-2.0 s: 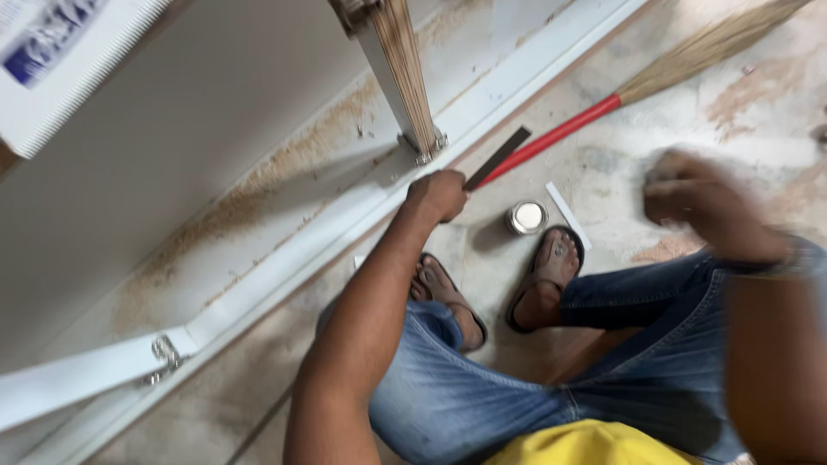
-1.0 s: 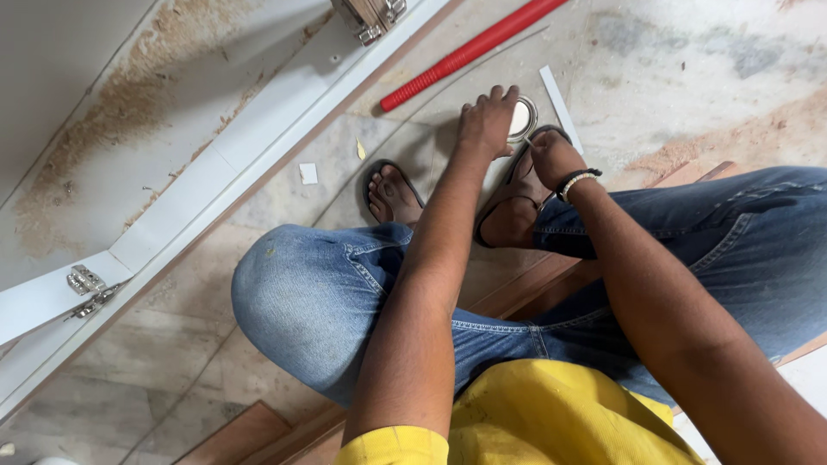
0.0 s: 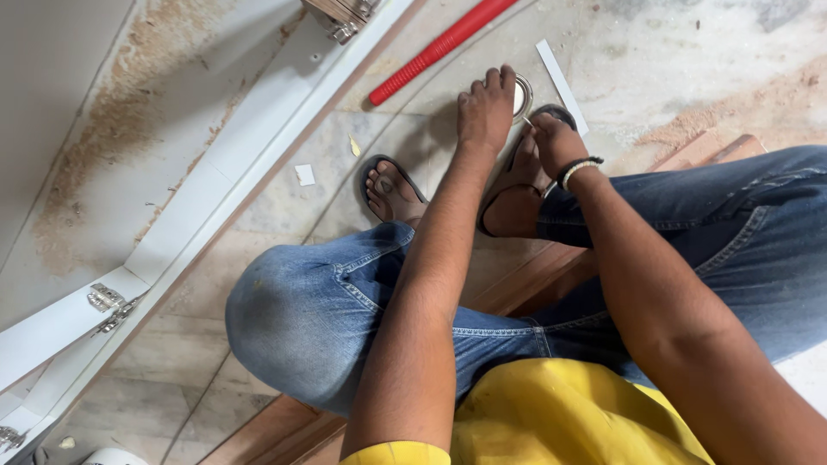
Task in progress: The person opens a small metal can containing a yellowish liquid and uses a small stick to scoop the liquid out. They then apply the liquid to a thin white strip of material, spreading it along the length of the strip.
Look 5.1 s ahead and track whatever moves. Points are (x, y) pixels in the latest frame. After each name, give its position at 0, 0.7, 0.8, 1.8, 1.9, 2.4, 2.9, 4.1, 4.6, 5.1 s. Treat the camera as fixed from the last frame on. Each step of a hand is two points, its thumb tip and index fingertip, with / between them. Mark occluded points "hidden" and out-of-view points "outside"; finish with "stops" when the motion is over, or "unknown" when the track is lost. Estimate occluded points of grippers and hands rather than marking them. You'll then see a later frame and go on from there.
small metal can: (516, 98) (496, 156) (497, 152) (508, 120) (507, 124) (508, 127) (512, 124) (448, 193) stops
round metal can lid: (516, 97) (496, 155) (497, 149) (508, 118) (507, 124) (508, 127) (512, 126) (449, 192) stops
small metal nail: (530, 124) (545, 134) (534, 137) (523, 135) (522, 138) (524, 140) (535, 127) (508, 111) (422, 60) hidden
left hand: (500, 102)/(502, 72) (496, 155)/(474, 113) (491, 151)/(479, 110) (494, 150)/(505, 92) (493, 151)/(503, 94) (494, 149)/(503, 91) (523, 162)/(486, 101) (473, 122)/(447, 100) (435, 122)/(412, 90) outside
right hand: (537, 137)/(533, 132) (552, 141)/(545, 143) (539, 146)/(534, 149) (528, 141)/(524, 147) (528, 138)/(523, 147) (530, 143)/(525, 146) (542, 130)/(535, 138) (513, 99)/(508, 97) (434, 69)/(418, 48) (530, 26)/(518, 31)

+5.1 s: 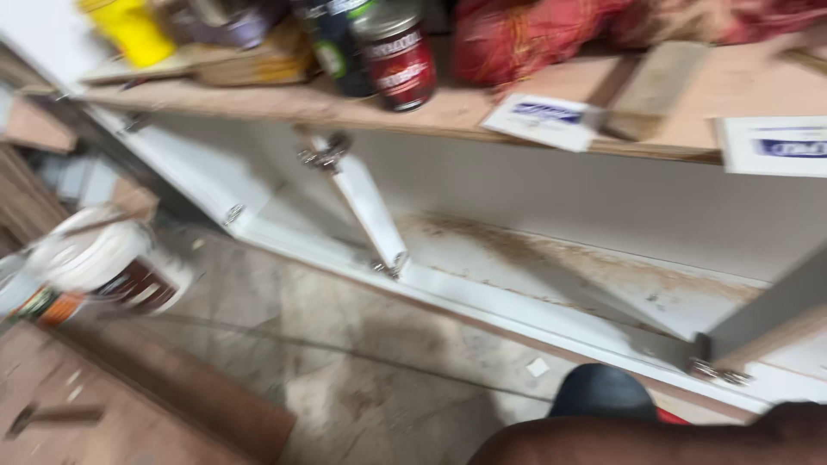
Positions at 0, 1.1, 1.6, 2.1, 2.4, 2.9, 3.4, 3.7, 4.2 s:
small metal can: (623, 437) (623, 437) (623, 437) (623, 437) (623, 437) (743, 457) (739, 456) (734, 458) (727, 455)
round metal can lid: (626, 438) (626, 438) (626, 438) (626, 438) (626, 438) (746, 455) (742, 455) (737, 457) (734, 455)

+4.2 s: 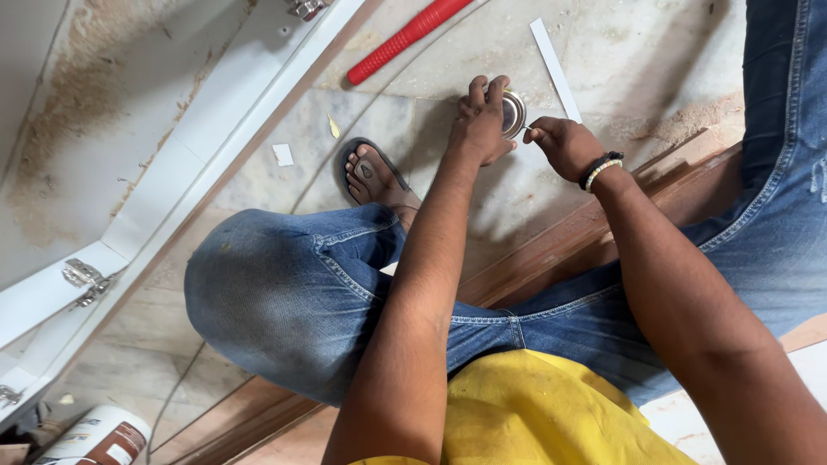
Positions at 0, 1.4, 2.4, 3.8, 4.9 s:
small metal can: (509, 114) (492, 116) (483, 130) (493, 137) (493, 137)
round metal can lid: (509, 114) (493, 124) (477, 122) (460, 133) (464, 141)
small metal nail: (527, 129) (512, 137) (520, 104) (547, 101) (541, 115)
left hand: (512, 149)/(503, 80) (508, 130)/(466, 94) (481, 115)/(470, 98) (424, 87)/(409, 98) (480, 135)/(475, 118)
right hand: (532, 133)/(530, 140) (497, 135)/(498, 139) (502, 112)/(510, 112) (526, 108)/(531, 112) (529, 115)/(531, 125)

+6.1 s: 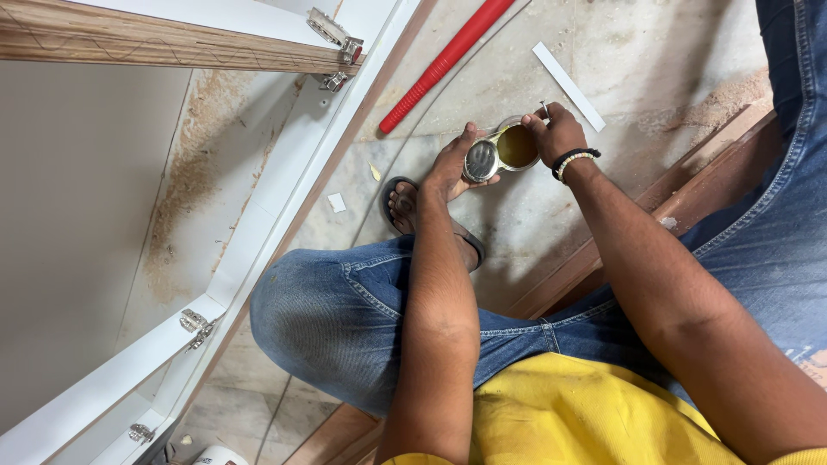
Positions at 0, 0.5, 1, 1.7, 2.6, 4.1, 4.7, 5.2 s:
small metal can: (517, 145) (517, 144) (517, 142) (524, 138) (520, 174) stops
long grey-backed edge banding strip: (367, 214) (367, 214) (367, 214) (367, 214) (367, 214) (367, 214) (396, 172) (452, 157)
short white strip stick: (569, 87) (569, 87) (569, 87) (569, 87) (569, 87) (554, 101) (579, 89) (659, 53)
small metal nail: (544, 110) (549, 109) (551, 112) (566, 111) hidden hidden hidden hidden
left hand: (468, 124)/(484, 136) (454, 130)/(478, 132) (440, 121)/(477, 136) (417, 123)/(449, 123) (532, 95)/(625, 63) (516, 83)/(496, 59) (474, 94)/(465, 80) (486, 90)/(470, 96)
right hand: (525, 117)/(538, 121) (529, 112)/(541, 120) (530, 114)/(540, 122) (541, 111)/(546, 121) (545, 183)/(595, 104) (575, 121)/(589, 114) (579, 115)/(589, 106) (662, 89)/(642, 100)

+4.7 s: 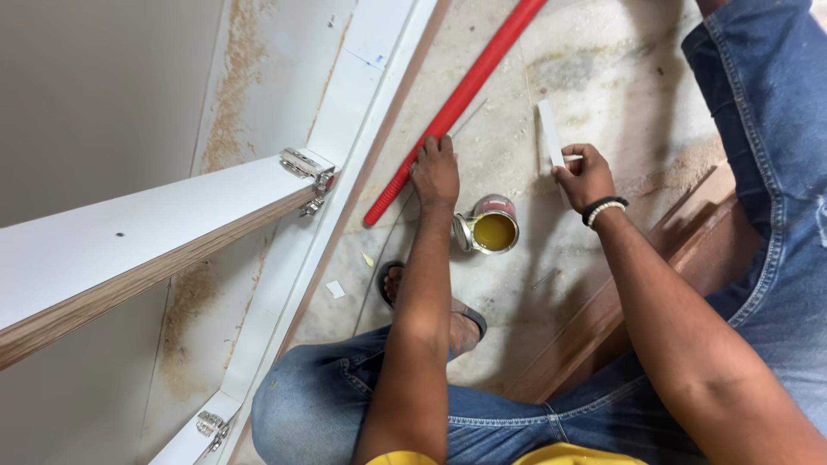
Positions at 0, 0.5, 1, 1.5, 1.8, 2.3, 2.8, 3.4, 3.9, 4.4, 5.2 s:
small metal can: (494, 226) (494, 226) (494, 226) (494, 226) (494, 226) (504, 229) (509, 194) (514, 158) stops
round metal can lid: (463, 232) (463, 232) (463, 232) (463, 232) (463, 232) (468, 240) (476, 199) (478, 182) (480, 166) stops
long grey-backed edge banding strip: (385, 245) (434, 237) (502, 381) (385, 424) (355, 392) (352, 406) (391, 290) (440, 299) (412, 337) (415, 332) (410, 286)
short white strip stick: (552, 142) (618, 124) (629, 224) (528, 241) (531, 232) (503, 211) (503, 211) (538, 167) (534, 154) (562, 156) (563, 160)
left hand: (453, 156)/(442, 144) (461, 165)/(446, 170) (496, 285)/(498, 275) (454, 208)/(446, 210) (438, 206)/(426, 200) (423, 208)/(414, 201) (432, 197)/(425, 192) (478, 189)/(471, 177) (456, 210)/(447, 194) (448, 198)/(440, 184) (436, 158)/(439, 162)
right hand: (555, 168)/(563, 158) (626, 157)/(610, 166) (638, 256)/(600, 241) (551, 243)/(536, 234) (551, 241)/(545, 225) (515, 261)/(522, 199) (512, 213)/(517, 161) (559, 170)/(551, 152) (549, 157)/(543, 146) (584, 162)/(577, 151) (571, 170)/(566, 162)

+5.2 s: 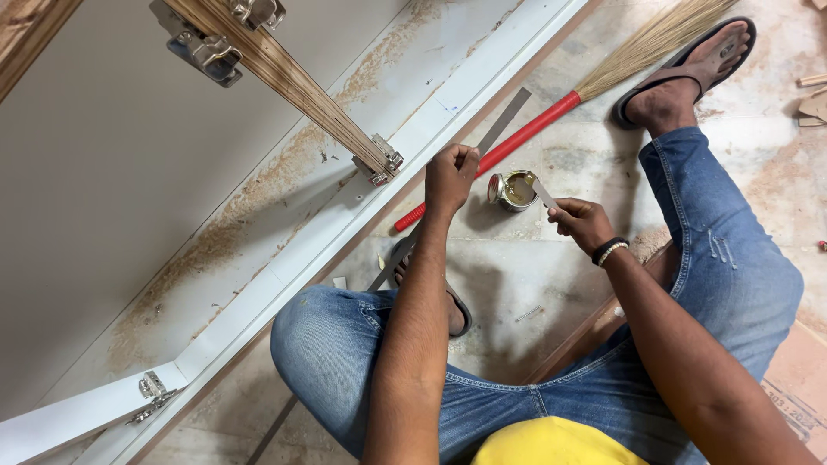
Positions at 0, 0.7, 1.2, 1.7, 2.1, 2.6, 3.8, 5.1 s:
long grey-backed edge banding strip: (481, 150) (521, 154) (525, 158) (522, 159) (512, 157) (520, 172) (520, 171) (511, 146)
short white strip stick: (548, 199) (579, 141) (574, 132) (566, 143) (553, 152) (601, 120) (557, 136) (539, 169)
left hand: (477, 149)/(475, 160) (517, 155)/(516, 163) (522, 159)/(520, 167) (516, 162)/(526, 164) (506, 160)/(512, 166) (513, 173)/(519, 177) (514, 173)/(520, 185) (505, 148)/(513, 160)
right hand: (552, 209)/(548, 208) (583, 166)/(575, 150) (573, 155)/(566, 143) (563, 165)/(567, 150) (565, 175)/(568, 149) (605, 157)/(613, 131) (569, 164)/(568, 142) (548, 195)/(549, 173)

